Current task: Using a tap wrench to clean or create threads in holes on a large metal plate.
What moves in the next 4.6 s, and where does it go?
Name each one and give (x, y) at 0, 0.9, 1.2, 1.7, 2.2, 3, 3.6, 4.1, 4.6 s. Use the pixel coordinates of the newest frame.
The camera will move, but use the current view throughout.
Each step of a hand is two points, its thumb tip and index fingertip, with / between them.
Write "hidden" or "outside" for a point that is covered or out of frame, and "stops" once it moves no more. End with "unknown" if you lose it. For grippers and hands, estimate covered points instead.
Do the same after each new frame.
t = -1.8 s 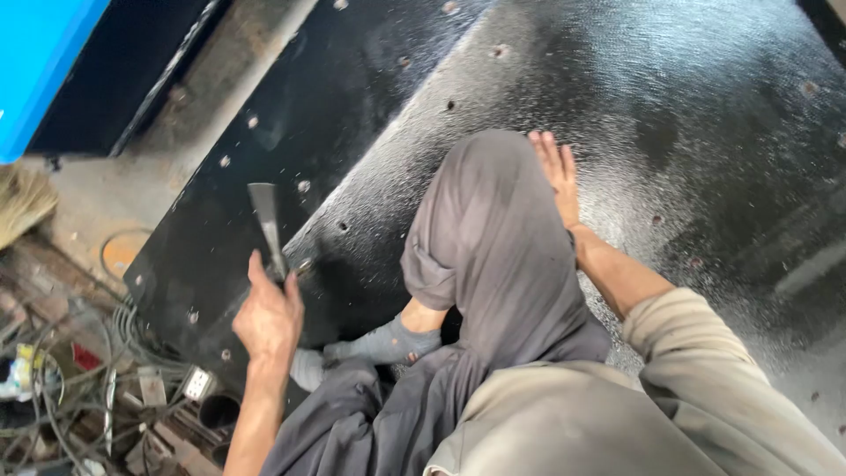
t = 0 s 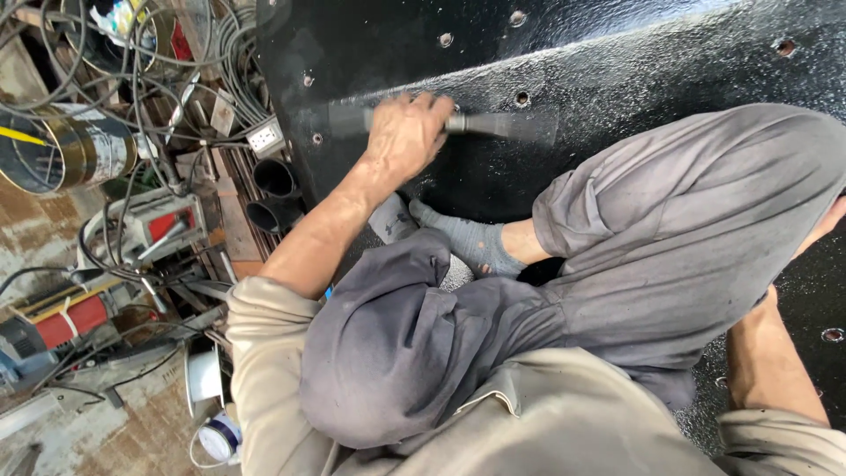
steel tap wrench with tap: (436, 123) (501, 98) (498, 100) (503, 132) (509, 112) (514, 101) (516, 89) (494, 97) (514, 98)
left hand: (437, 128)/(445, 113) (507, 104)/(497, 95) (507, 105)/(498, 88) (506, 145)/(514, 119) (523, 114)/(520, 116) (524, 102)/(500, 53) (516, 107)/(522, 54) (524, 95)/(503, 79) (514, 106)/(524, 70)

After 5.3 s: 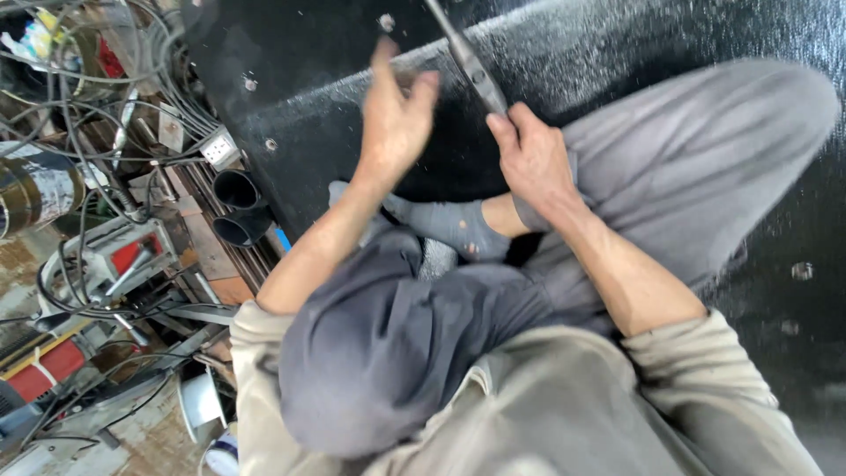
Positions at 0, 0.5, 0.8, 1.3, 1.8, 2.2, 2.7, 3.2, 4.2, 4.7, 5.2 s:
steel tap wrench with tap: (478, 77) (475, 88) (475, 84) (467, 89) (489, 72) (464, 81) (473, 88) (466, 89) (470, 85) (478, 85) (465, 106)
left hand: (442, 85)/(414, 45) (488, 91)/(465, 72) (474, 100)/(461, 78) (462, 70)/(488, 25) (505, 52)/outside (429, 58)/outside (521, 187)/(520, 163) (422, 21)/outside unknown
right hand: (491, 123)/(507, 134) (495, 132)/(511, 132) (512, 75)/(510, 43) (488, 134)/(496, 144) (505, 96)/(508, 88) (506, 174)/(528, 143) (475, 229)/(459, 210) (480, 180)/(505, 127) (447, 205)/(461, 169) unknown

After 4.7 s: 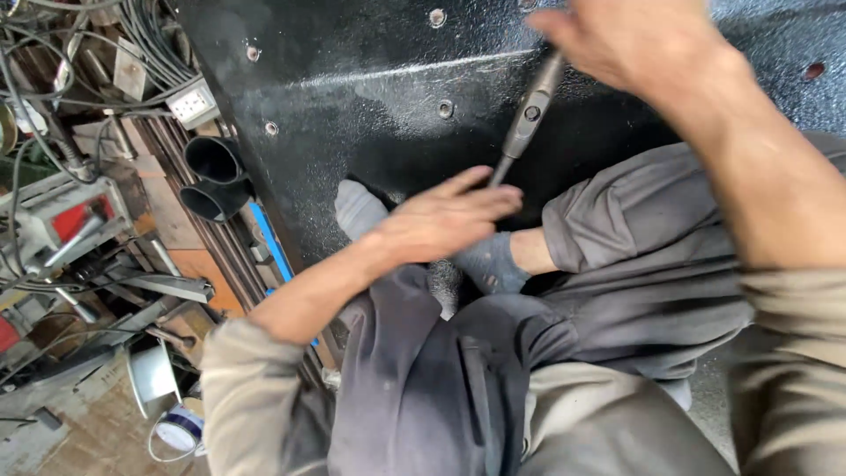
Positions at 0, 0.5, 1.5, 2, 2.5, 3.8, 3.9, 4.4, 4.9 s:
steel tap wrench with tap: (533, 112) (517, 136) (524, 116) (525, 123) (523, 123) (524, 104) (527, 112) (524, 105) (519, 124)
left hand: (481, 233)/(496, 221) outside (422, 30)/outside (692, 24)/(669, 33) outside/(506, 1) (364, 168)/(328, 151) (366, 165)/(329, 147) (361, 167)/(318, 148) (367, 171)/(329, 152)

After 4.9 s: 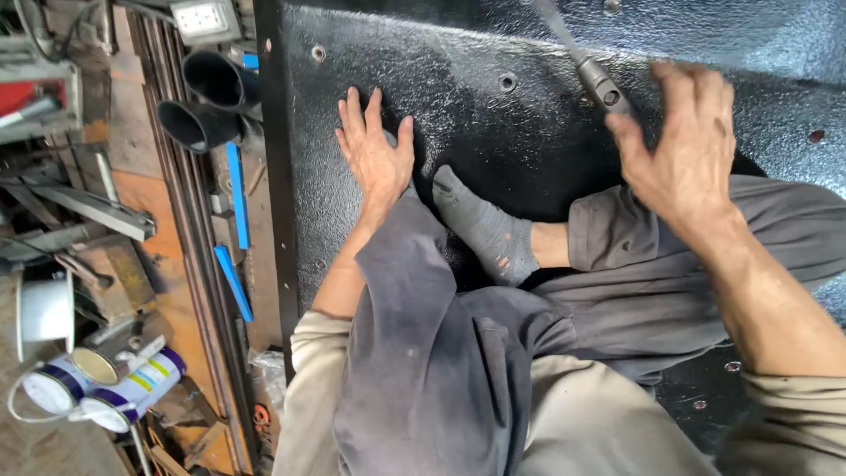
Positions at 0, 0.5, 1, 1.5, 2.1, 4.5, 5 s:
steel tap wrench with tap: (611, 97) (612, 96) (604, 105) (610, 90) (609, 92) hidden outside
left hand: (409, 123)/(375, 92) (412, 123)/(378, 92) (409, 126)/(375, 95) (412, 125)/(378, 94) (409, 123)/(377, 92) (411, 178)/(376, 157) (433, 187)/(394, 171)
right hand: (627, 117)/(634, 75) (610, 90)/(651, 25) (607, 112)/(637, 58) (606, 105)/(621, 59) (610, 87)/(697, 25) unknown

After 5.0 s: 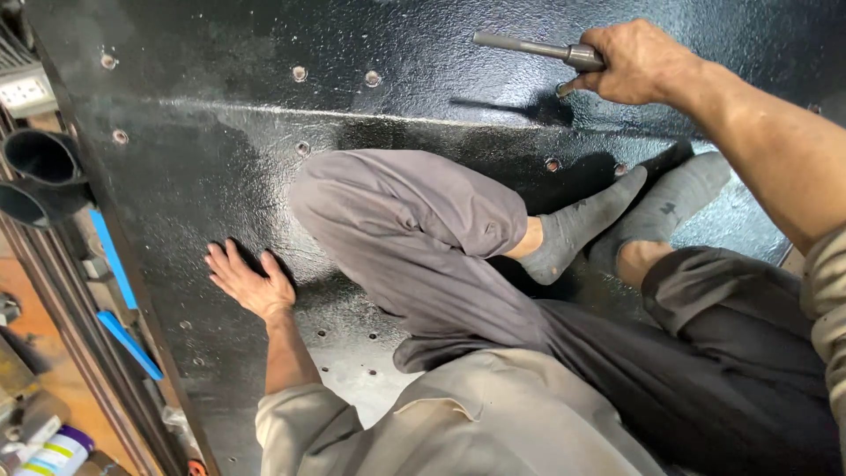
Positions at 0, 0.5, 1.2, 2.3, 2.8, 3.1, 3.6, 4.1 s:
steel tap wrench with tap: (608, 59) (604, 63) (592, 66) (636, 65) (607, 60) (592, 78) (613, 56) (609, 64)
left hand: (266, 251)/(226, 241) (263, 252)/(225, 243) (255, 257)/(225, 260) (585, 158)/(598, 158) (500, 84)/(507, 82) (568, 99)/(560, 91) (652, 143)/(660, 147) (642, 142)/(642, 147)
right hand: (570, 88)/(595, 65) (589, 81)/(594, 78) (572, 80)/(584, 66) (636, 87)/(588, 74) (610, 69)/(603, 70) (575, 93)/(583, 86) (572, 62)/(588, 78) (634, 43)/(590, 29)

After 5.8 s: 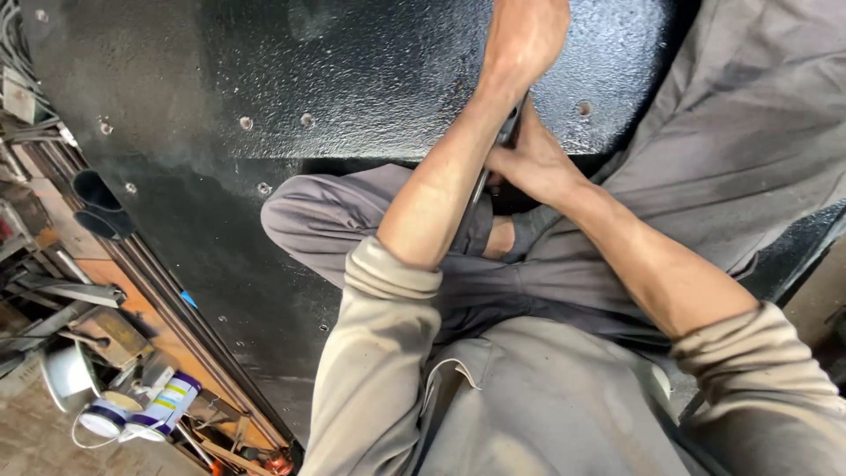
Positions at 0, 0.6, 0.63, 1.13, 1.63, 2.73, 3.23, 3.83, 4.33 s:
steel tap wrench with tap: (509, 122) (484, 117) (482, 117) (497, 100) (502, 82) (487, 82) (503, 99) (497, 100) (480, 92)
left hand: outside/(557, 1) outside/(514, 10) outside/(512, 9) (387, 56)/(389, 50) (498, 50)/(437, 55) (504, 71)/(497, 5) (517, 107)/(547, 63) (506, 116)/(524, 106) (514, 62)/(481, 71)
right hand: (483, 132)/(521, 72) (499, 108)/(477, 85) (494, 103)/(475, 85) (520, 108)/(518, 98) (516, 97)/(525, 88) unknown

